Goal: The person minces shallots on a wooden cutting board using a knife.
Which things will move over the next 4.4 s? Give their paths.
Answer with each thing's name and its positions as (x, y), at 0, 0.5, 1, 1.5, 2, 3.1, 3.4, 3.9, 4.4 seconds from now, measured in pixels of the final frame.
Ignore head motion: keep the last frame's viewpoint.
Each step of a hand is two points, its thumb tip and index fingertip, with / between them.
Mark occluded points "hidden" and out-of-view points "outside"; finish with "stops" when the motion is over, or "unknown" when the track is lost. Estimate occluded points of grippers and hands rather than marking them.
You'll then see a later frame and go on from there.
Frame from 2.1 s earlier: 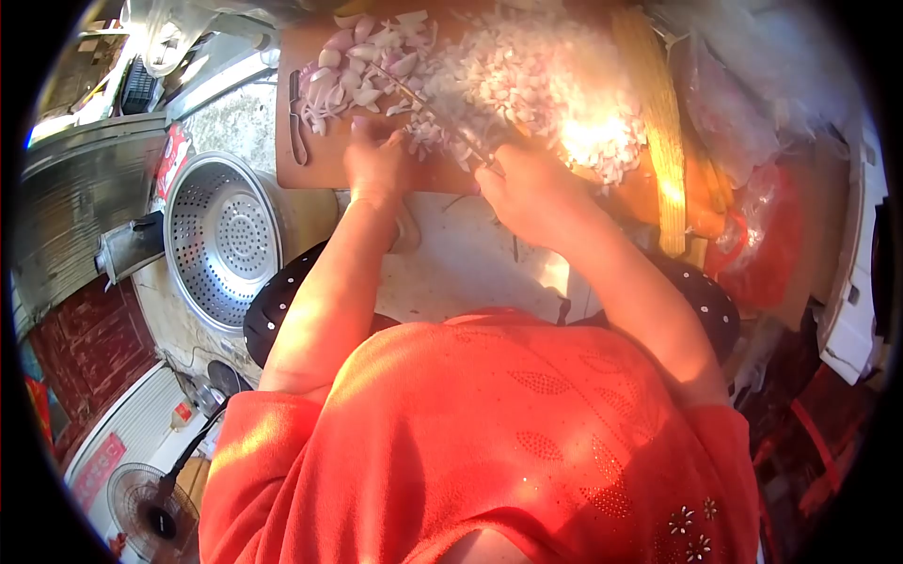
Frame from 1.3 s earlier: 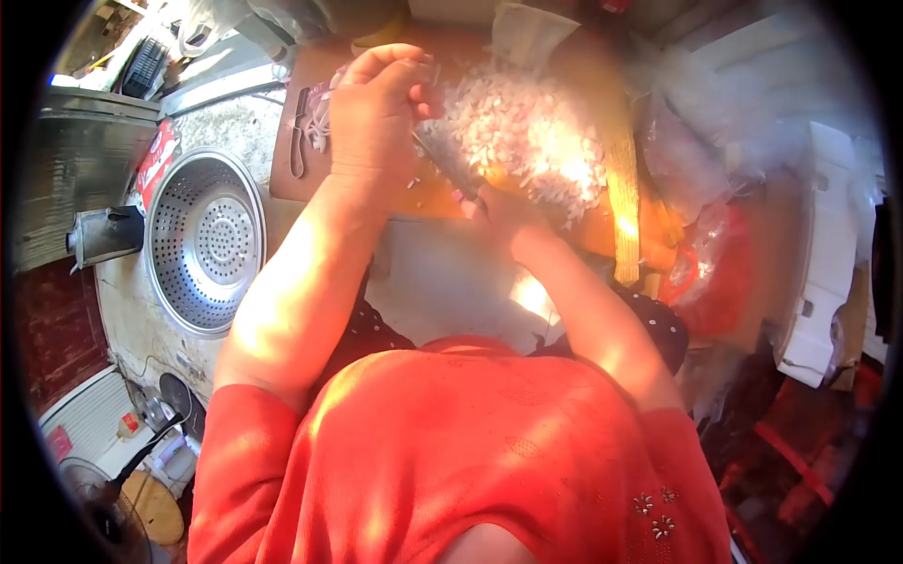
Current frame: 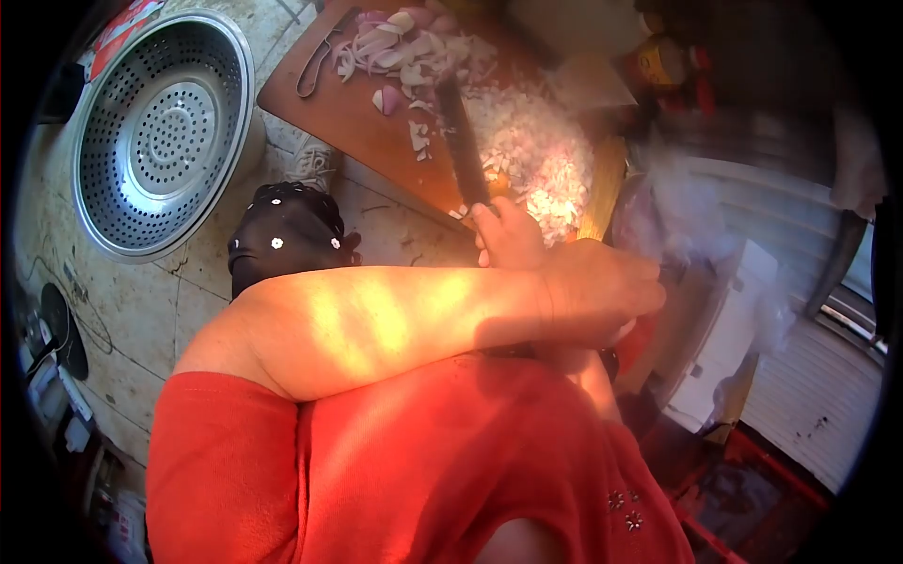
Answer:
cleaver with wooden handle: (461, 141) (476, 147) (533, 163) (561, 126) (532, 151) (516, 105) (506, 115) (488, 114) (475, 109)
pile of minced shallots: (533, 155) (543, 162) (571, 174) (555, 148) stops
right hand: (476, 211)/(478, 227) (472, 209)/(472, 219) (525, 225)/(521, 240) (555, 176)/(551, 188) (544, 204)/(560, 201) (507, 164)/(504, 176) (496, 165)/(494, 178) (481, 166)/(481, 180) (454, 156)/(448, 177)

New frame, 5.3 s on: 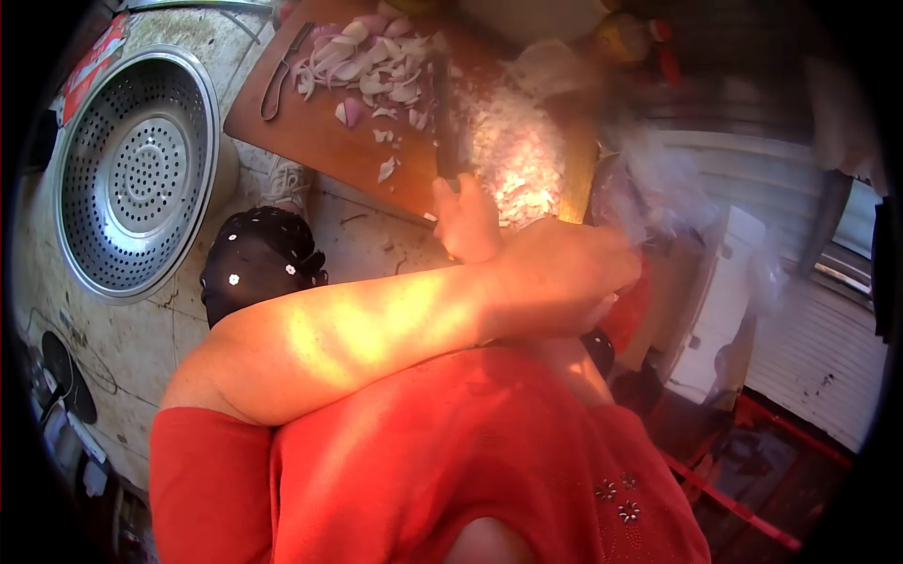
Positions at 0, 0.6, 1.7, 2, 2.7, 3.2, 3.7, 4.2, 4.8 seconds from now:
cleaver with wooden handle: (446, 118) (471, 100) (482, 104) (478, 96) (427, 107) (440, 136) (433, 135) (427, 138) (379, 131)
right hand: (437, 184)/(452, 188) (466, 162)/(469, 182) (482, 153)/(477, 174) (476, 147)/(474, 166) (432, 165)/(437, 182) (444, 197)/(459, 188) (441, 198)/(447, 198) (437, 201)/(443, 202) (392, 210)/(403, 213)

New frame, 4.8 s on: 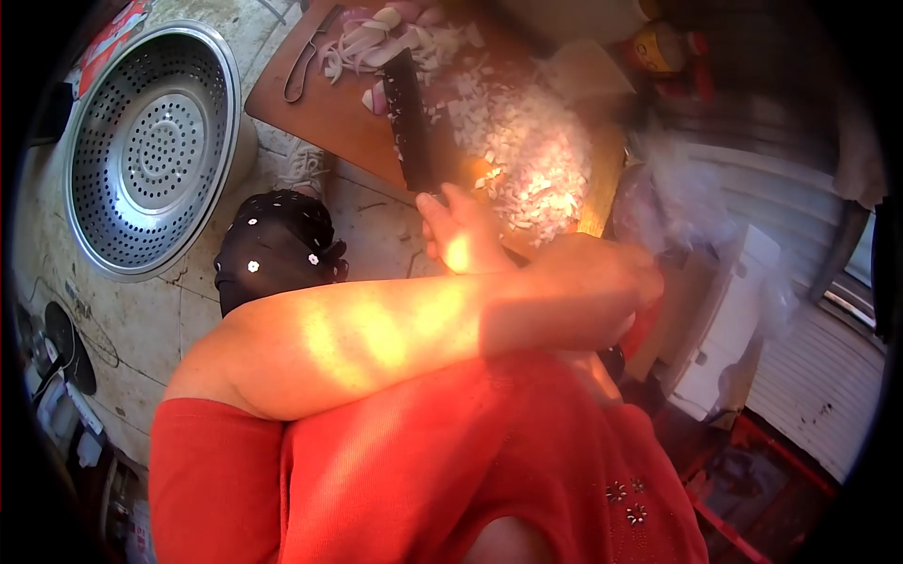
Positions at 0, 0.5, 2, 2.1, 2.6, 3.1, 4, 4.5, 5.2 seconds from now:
cleaver with wooden handle: (408, 121) (463, 144) (482, 132) (494, 122) (483, 106) (489, 114) (500, 118) (497, 112) (466, 148)
left hand: (622, 309)/(635, 301) (626, 309)/(632, 299) (636, 296)/(635, 285) (621, 306)/(628, 297) (615, 300)/(623, 292) (617, 307)/(623, 294) (614, 310)/(619, 303) (617, 308)/(620, 302) (609, 313)/(616, 303)
right hand: (417, 204)/(426, 207) (466, 216)/(474, 214) (485, 201)/(493, 210) (489, 191)/(492, 205) (489, 166)/(490, 183) (484, 173)/(485, 189) (485, 177)/(485, 194) (485, 167)/(482, 182) (459, 222)/(467, 224)

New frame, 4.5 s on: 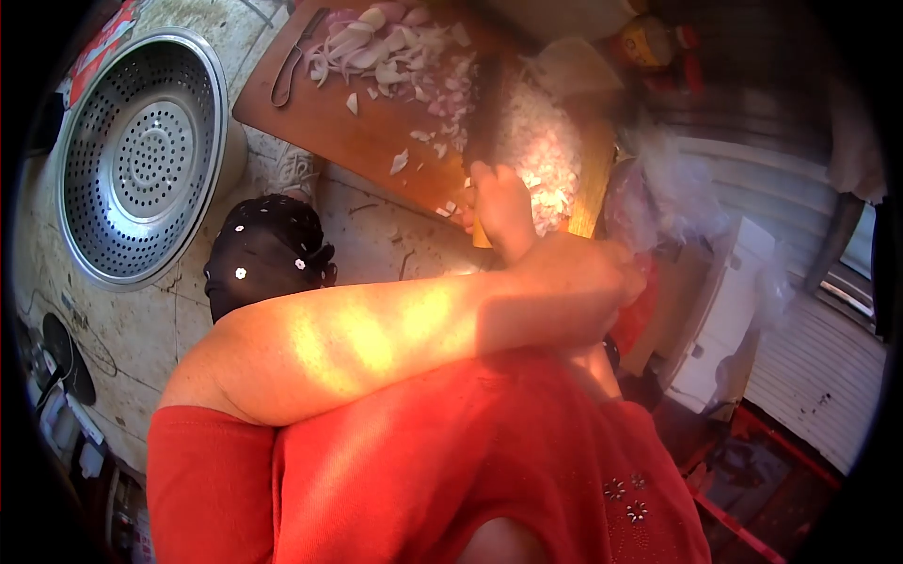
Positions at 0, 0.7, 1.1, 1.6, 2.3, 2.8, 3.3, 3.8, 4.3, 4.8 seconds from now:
cleaver with wooden handle: (484, 110) (454, 147) (533, 152) (456, 185) (485, 127) (470, 108) (521, 153) (507, 249) (544, 199) (585, 223)
pile of minced shallots: (538, 151) (532, 158) (562, 168) (538, 168) (547, 150) (537, 152) (558, 158) (531, 159) stops
left hand: (608, 305)/(611, 299) (601, 310)/(607, 300) (591, 304)/(594, 297) (588, 319)/(599, 310) (602, 311)/(609, 300) (618, 283)/(627, 276) (613, 290)/(622, 280) (556, 255)/(571, 250) (634, 498)/(646, 502) (624, 529)/(626, 532)
right hand: (472, 166)/(471, 181) (449, 222)/(456, 223) (510, 215)/(513, 218) (477, 261)/(481, 255) (477, 201)/(481, 199) (443, 162)/(447, 165) (486, 251)/(493, 226) (500, 293)/(505, 277) (493, 274)/(491, 261) (520, 286)/(512, 272)

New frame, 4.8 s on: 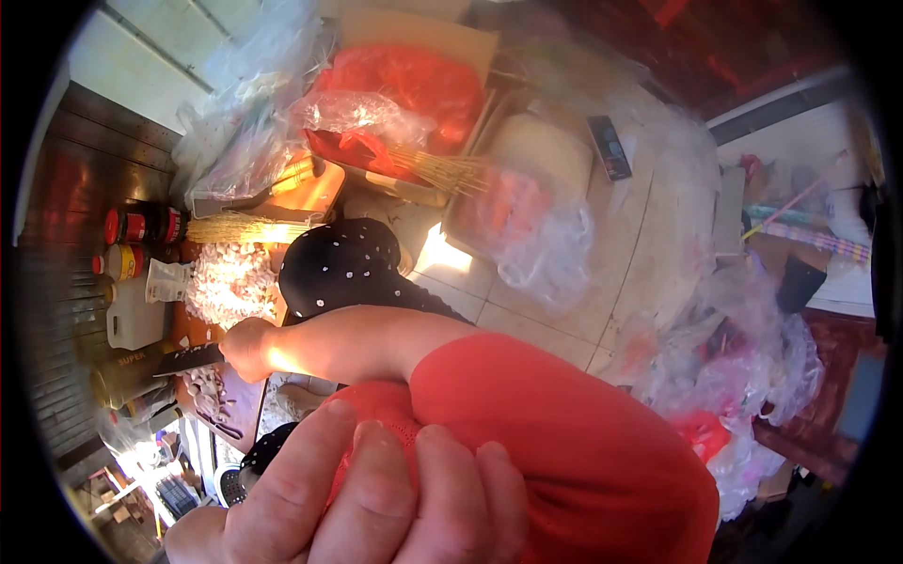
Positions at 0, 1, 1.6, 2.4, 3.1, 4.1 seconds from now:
cleaver with wooden handle: (188, 360) (201, 369) (224, 354) (230, 349) (187, 360) (197, 338)
pile of sliced shallots: (206, 388) (206, 388) (206, 388) (209, 370) (218, 373) (218, 378)
left hand: (453, 435)/(483, 430) (267, 434)/(249, 419) (224, 423)/(221, 421) (188, 371)/(178, 368) (206, 369)/(192, 365) (212, 364)/(194, 362)
right hand: (250, 366)/(251, 363) (244, 368)/(246, 355) (259, 366)/(254, 344) (257, 364)/(256, 352) (205, 357)/(204, 345) (217, 352)/(225, 332)

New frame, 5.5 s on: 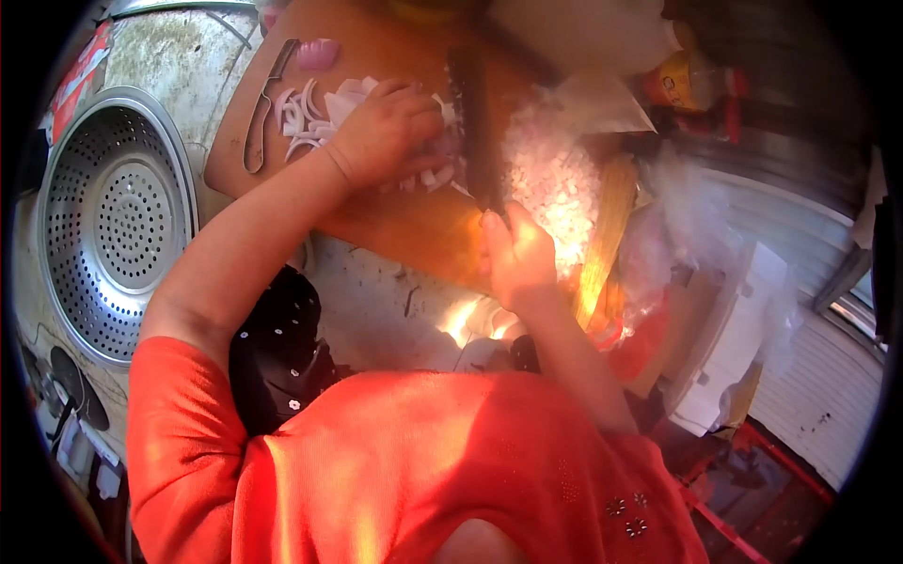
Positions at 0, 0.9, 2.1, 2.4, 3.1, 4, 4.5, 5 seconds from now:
cleaver with wooden handle: (474, 130) (458, 131) (441, 129) (438, 118) (423, 119) (417, 121) (426, 125) (458, 135)
pile of sliced shallots: (375, 130) (375, 131) (369, 132) (366, 130) (366, 133) (369, 129) (374, 137) (400, 133)
left hand: (434, 154)/(433, 134) (430, 159)/(433, 135) (414, 160)/(410, 141) (410, 154)/(405, 140) (399, 147)/(403, 138) (401, 146)/(403, 137) (350, 170)/(362, 100) (404, 159)/(417, 97)
right hand: (483, 215)/(489, 219) (474, 212)/(479, 220) (464, 212)/(472, 216) (468, 199)/(479, 208) (452, 199)/(469, 203) (447, 202)/(464, 202) (450, 204)/(455, 215) (472, 216)/(480, 224)

